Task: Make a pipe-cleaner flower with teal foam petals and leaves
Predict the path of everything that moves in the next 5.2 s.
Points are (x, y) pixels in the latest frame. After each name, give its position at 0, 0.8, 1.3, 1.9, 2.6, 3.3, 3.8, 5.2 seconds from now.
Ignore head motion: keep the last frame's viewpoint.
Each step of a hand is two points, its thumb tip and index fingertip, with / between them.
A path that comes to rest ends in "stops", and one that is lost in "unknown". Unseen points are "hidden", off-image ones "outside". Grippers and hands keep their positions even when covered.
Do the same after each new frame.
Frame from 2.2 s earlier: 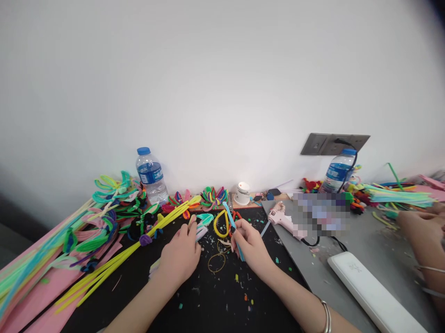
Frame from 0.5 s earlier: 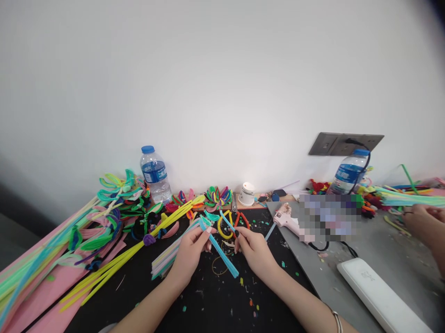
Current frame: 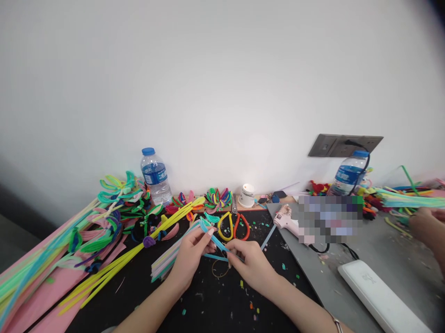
light blue pipe cleaner: (216, 241) (223, 259) stops
light blue pipe cleaner: (216, 241) (217, 240) (218, 235) (217, 234) (211, 238) (214, 243) (224, 244) (226, 241)
left hand: (213, 231)/(216, 236) (205, 227)/(207, 225) (204, 225)/(204, 233) (202, 223)/(203, 233) (215, 232)/(218, 227) (219, 236)/(222, 231) (223, 248)/(228, 259) (218, 241)/(222, 242)
right hand: (228, 253)/(224, 259) (232, 243)/(231, 255) (235, 240)/(230, 246) (235, 242)/(231, 248) (228, 244)/(229, 251) (230, 243)/(232, 239) (231, 237)/(235, 238) (233, 235)/(238, 243)

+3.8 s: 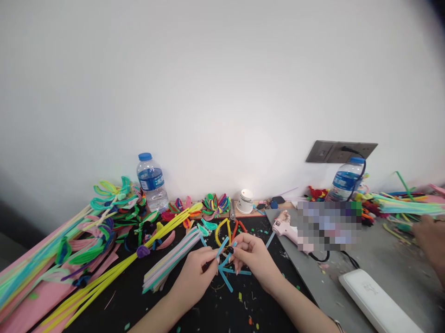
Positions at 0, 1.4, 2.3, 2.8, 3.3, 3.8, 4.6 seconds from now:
light blue pipe cleaner: (224, 276) (224, 276) (213, 247) (209, 242) stops
light blue pipe cleaner: (222, 253) (224, 251) (189, 234) (189, 240) (189, 240) (191, 242) hidden
left hand: (221, 258)/(226, 270) (216, 251)/(220, 251) (194, 229)/(198, 239) (186, 227)/(198, 223) (185, 226)/(200, 223) (189, 229)/(202, 226) (208, 239)/(217, 246)
right hand: (230, 246)/(234, 248) (231, 244)/(237, 252) (233, 263)/(229, 264) (234, 252)/(230, 256) (234, 253)/(231, 257) (233, 255)/(229, 259) (233, 254)/(227, 257)

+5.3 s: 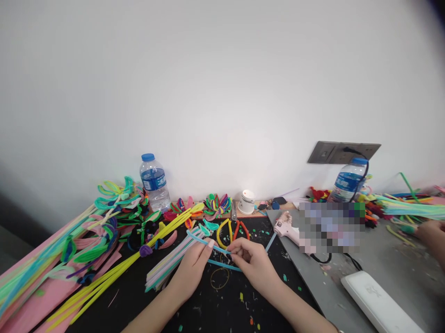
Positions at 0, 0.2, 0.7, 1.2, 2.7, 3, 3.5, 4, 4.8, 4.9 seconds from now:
light blue pipe cleaner: (209, 244) (209, 245) (220, 268) (224, 283) (229, 251) stops
left hand: (214, 243)/(213, 256) (213, 243)/(216, 258) (221, 263)/(222, 282) (223, 281)/(223, 294) (220, 256)/(215, 272) (220, 254)/(216, 271) (219, 252)/(212, 270) (220, 252)/(212, 270) (221, 253)/(217, 268) (222, 253)/(216, 269)
right hand: (233, 256)/(228, 254) (234, 256)/(230, 251) (231, 254)/(234, 255) (227, 261)/(228, 260) (240, 237)/(241, 247) (239, 237)/(243, 248) (245, 239)/(246, 247) (241, 236)/(244, 246) stops

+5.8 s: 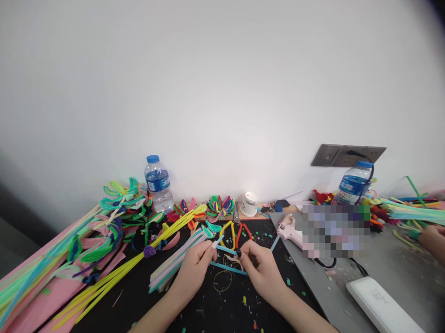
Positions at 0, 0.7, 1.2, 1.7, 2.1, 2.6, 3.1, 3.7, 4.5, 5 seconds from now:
light blue pipe cleaner: (225, 249) (239, 272) (240, 269) (243, 271) (245, 279) (245, 291) (232, 270) (235, 249) (231, 252) (238, 266)
light blue pipe cleaner: hidden (239, 274) (240, 271) (245, 294) (249, 304) (246, 315) (246, 303) (249, 289) (243, 267) (243, 269)
left hand: (216, 244)/(212, 262) (229, 260)/(221, 283) (229, 259)/(225, 275) (232, 272)/(225, 289) (230, 282)/(227, 297) (232, 290)/(227, 308) (235, 283)/(231, 303) (233, 267)/(232, 283) (228, 258)/(226, 276) (232, 268)/(229, 286)
right hand: (240, 250)/(244, 263) (230, 267)/(227, 267) (231, 263)/(233, 267) (230, 279)/(237, 279) (234, 289)/(237, 287) (233, 298)/(235, 294) (228, 287)/(235, 291) (230, 262)/(233, 278) (235, 263)/(230, 248) (233, 268)/(237, 278)

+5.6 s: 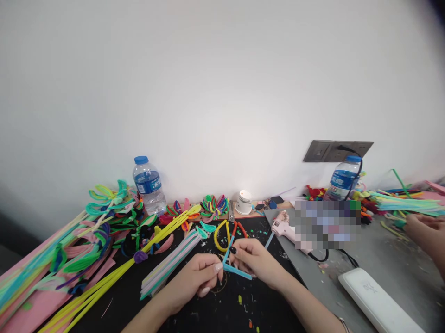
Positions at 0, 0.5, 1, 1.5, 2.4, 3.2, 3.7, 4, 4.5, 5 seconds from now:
light blue pipe cleaner: (228, 252) (226, 272) (227, 249) (227, 246) (218, 255) (230, 255) (225, 250) (212, 244) (219, 242) (224, 247)
light blue pipe cleaner: (238, 272) (233, 281) (236, 278) (239, 274) (224, 279) (227, 280) (222, 279) (215, 264) (219, 258) (229, 264)
left hand: (223, 263)/(221, 281) (224, 270)/(217, 284) (225, 264)/(222, 282) (222, 262)/(218, 283) (222, 255)/(227, 251) (222, 261)/(223, 264) (224, 260)/(219, 267) (213, 246)/(212, 251) (217, 251)/(217, 250) (221, 257)/(222, 258)
right hand: (230, 252)/(231, 262) (226, 271)/(224, 275) (226, 264)/(236, 274) (227, 256)/(232, 269) (224, 267)/(226, 254) (228, 257)/(226, 258) (240, 235)/(236, 239) (223, 272)/(226, 270) (232, 255)/(237, 267) (238, 247)/(244, 258)

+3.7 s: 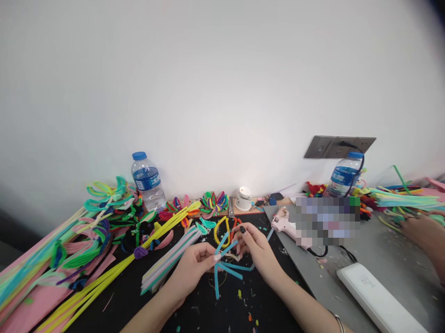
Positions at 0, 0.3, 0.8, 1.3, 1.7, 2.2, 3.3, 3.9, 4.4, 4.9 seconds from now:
light blue pipe cleaner: (225, 246) (212, 240) (220, 238) (225, 243) (221, 240) (220, 240) (226, 250) (226, 248) (223, 250) (228, 248)
light blue pipe cleaner: (222, 274) (216, 259) (219, 253) (229, 260) (227, 257) (222, 251) (227, 255) (227, 253) (224, 254) (228, 252)
left hand: (224, 256)/(219, 262) (213, 242)/(213, 247) (217, 247)/(218, 246) (221, 253)/(223, 254) (218, 249)/(219, 247) (217, 248)/(214, 247) (221, 255)/(223, 250) (220, 258)/(223, 261) (219, 255)/(225, 249) (219, 255)/(226, 256)
right hand: (240, 231)/(237, 235) (223, 267)/(226, 265) (232, 251)/(238, 263) (238, 243)/(245, 253) (235, 241)/(240, 249) (229, 244)/(229, 243) (232, 238)/(235, 246) (232, 239)/(234, 249) (233, 237)/(236, 250) (231, 239)/(237, 251)

